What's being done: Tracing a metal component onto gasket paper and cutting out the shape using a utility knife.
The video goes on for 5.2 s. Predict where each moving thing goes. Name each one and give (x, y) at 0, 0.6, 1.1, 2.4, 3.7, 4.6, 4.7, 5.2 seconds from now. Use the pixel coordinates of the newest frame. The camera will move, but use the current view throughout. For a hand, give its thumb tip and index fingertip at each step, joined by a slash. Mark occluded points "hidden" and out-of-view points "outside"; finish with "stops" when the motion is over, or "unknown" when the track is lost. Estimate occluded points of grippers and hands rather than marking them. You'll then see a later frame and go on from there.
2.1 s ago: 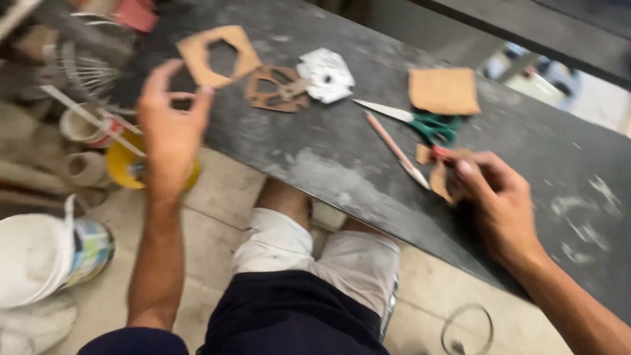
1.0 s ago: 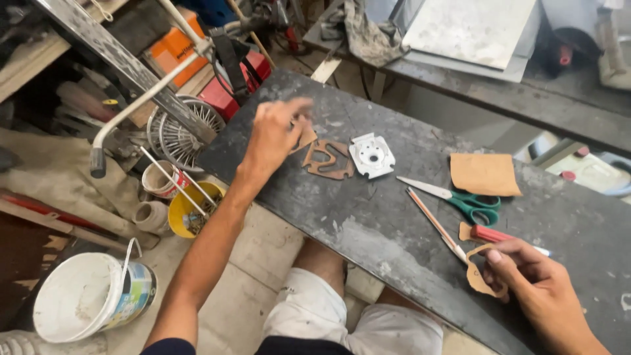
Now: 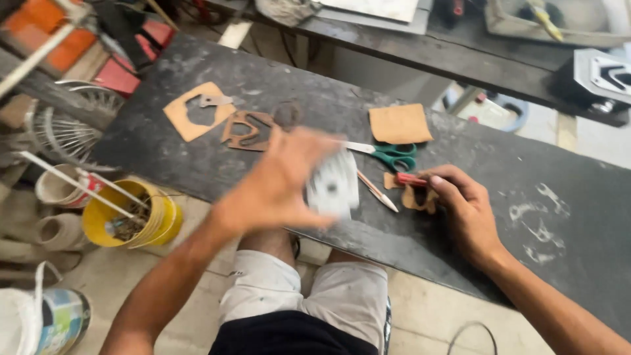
silver notched metal plate: (331, 185) (344, 212) stops
cut-out tan paper gasket: (419, 196) (363, 204) (347, 208) stops
left hand: (334, 219)/(345, 144) (341, 248)/(338, 176) (333, 219)/(333, 194) (330, 228)/(330, 213) (321, 249)/(332, 215) (315, 246)/(335, 215) stops
right hand: (433, 179)/(418, 181) (385, 210)/(383, 198) (365, 218)/(361, 205) (364, 256)/(356, 226) (365, 257)/(349, 227) (366, 252)/(350, 228) stops

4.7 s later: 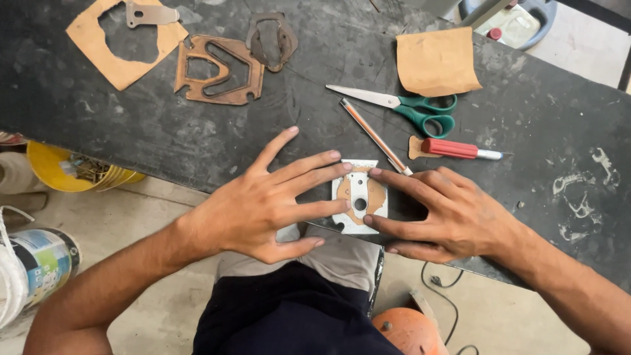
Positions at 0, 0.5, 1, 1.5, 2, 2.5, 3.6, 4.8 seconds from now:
cut-out tan paper gasket: (361, 194) (361, 195) (361, 194) (360, 196) (363, 197) (373, 214) (362, 201) (360, 200)
left hand: (324, 244)/(348, 205) (323, 244)/(349, 205) (328, 239)/(345, 200) (326, 240)/(347, 200) (327, 237)/(346, 207) (344, 250)/(340, 168) (343, 239)/(349, 204) (346, 238)/(343, 197)
right hand: (388, 246)/(369, 219) (390, 248)/(372, 220) (389, 244)/(370, 218) (392, 249)/(373, 219) (390, 237)/(380, 205) (401, 239)/(388, 230) (389, 223)/(373, 212) (375, 244)/(370, 215)

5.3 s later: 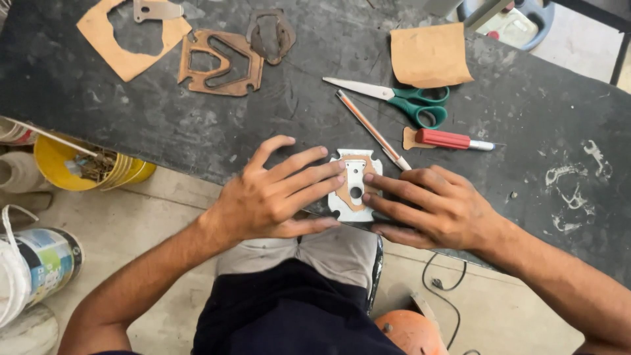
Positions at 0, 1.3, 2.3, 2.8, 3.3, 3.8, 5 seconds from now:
orange striped pen: (371, 128) (371, 128) (371, 128) (371, 128) (373, 131) (401, 119) (394, 225)
white pen cap: (404, 165) (404, 165) (404, 165) (404, 165) (419, 154) (433, 143) hidden
left hand: (341, 221)/(340, 177) (342, 222)/(341, 181) (339, 222)/(341, 181) (345, 229)/(341, 183) (344, 226)/(338, 183) (343, 226)/(339, 184) (339, 225)/(335, 188)
right hand: (374, 228)/(366, 196) (377, 223)/(366, 198) (379, 220)/(360, 203) (380, 226)/(361, 202) (395, 159)/(400, 136) (420, 148)/(435, 137) (393, 213)/(377, 182)

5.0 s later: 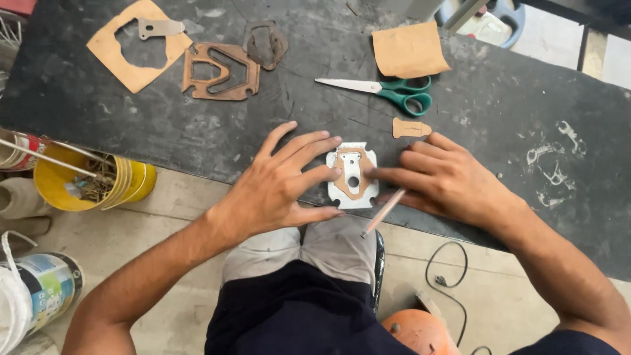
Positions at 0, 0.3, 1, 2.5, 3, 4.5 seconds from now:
orange striped pen: (390, 205) (390, 211) (384, 211) (394, 222) (392, 221) (396, 228)
red-handled utility knife: hidden (422, 152) (439, 159) stops
left hand: (339, 211)/(334, 176) (313, 195)/(337, 176) (342, 226)/(346, 150) (336, 211)/(338, 166) (336, 210)/(339, 167) (331, 214)/(337, 170)
right hand: (389, 196)/(372, 168) (389, 193)/(368, 172) (381, 201)/(362, 176) (365, 213)/(363, 170) (367, 214)/(367, 175) (389, 200)/(357, 194)

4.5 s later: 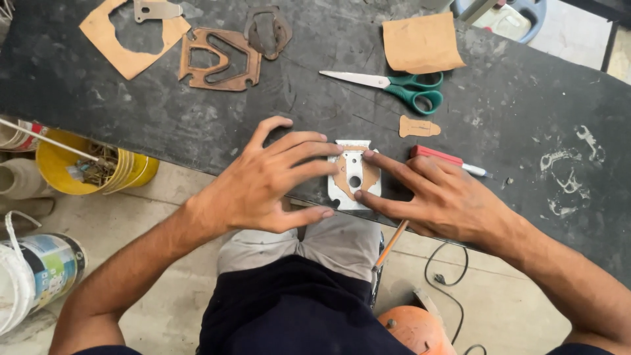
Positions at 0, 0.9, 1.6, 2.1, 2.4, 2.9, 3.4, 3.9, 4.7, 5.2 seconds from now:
silver notched metal plate: (354, 176) (354, 176) (354, 176) (354, 176) (354, 176) (354, 176) (354, 176) (365, 155) (365, 136) (357, 143)
cut-out tan paper gasket: (355, 173) (357, 171) (357, 167) (356, 169) (356, 170) (357, 170) (357, 168) (366, 148) hidden hidden
orange striped pen: (398, 233) (398, 232) (383, 226) (380, 225) (380, 223) (378, 218) (365, 210) (374, 210) (453, 139) (464, 174)
left hand: (331, 215)/(340, 169) (353, 144)/(349, 137) (351, 138)/(363, 146) (346, 139)/(364, 152) (343, 163)/(361, 151) (341, 167)/(360, 151) (340, 164)/(359, 151) (330, 154)/(368, 138) (325, 136)/(351, 130) (320, 174)/(326, 134)
right hand: (392, 202)/(359, 195) (424, 189)/(357, 193) (382, 201)/(356, 195) (382, 200)/(354, 195) (383, 200)/(354, 196) (382, 199)/(355, 194) (372, 198)/(354, 187) (380, 175)/(375, 152) (404, 127)/(394, 123) (397, 143)/(388, 127)

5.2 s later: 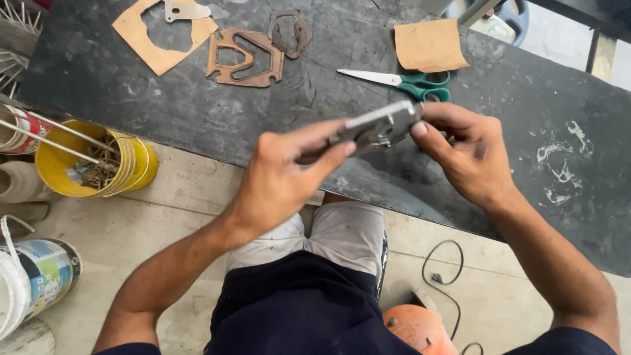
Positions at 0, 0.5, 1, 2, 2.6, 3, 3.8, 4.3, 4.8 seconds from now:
silver notched metal plate: (378, 128) (372, 173) (372, 143) (361, 142) (387, 185) (396, 200) (368, 168) (362, 154) (353, 148)
cut-out tan paper gasket: hidden (374, 172) (371, 142) (361, 144) (380, 180) (397, 211) (367, 169) (361, 155) (354, 149)
orange striped pen: (479, 151) (455, 141) (418, 117) hidden (419, 135) stops
white pen cap: hidden hidden hidden (417, 142) hidden hidden (458, 186) (467, 170) (385, 150)
left hand: (349, 154)/(354, 117) (352, 192)/(365, 185) (330, 154)/(364, 141) (351, 160)/(364, 145) (365, 209)/(372, 173) (364, 213)/(376, 183) (359, 185)/(369, 173) (357, 169)/(363, 160) (351, 162)/(357, 149)
right hand: (414, 127)/(405, 115) (402, 168)/(392, 171) (384, 147)/(376, 147) (414, 141)/(421, 137) (385, 190)/(405, 192) (400, 205)/(413, 220) (447, 197)/(447, 162) (446, 177)/(441, 162) (383, 162)/(394, 152)

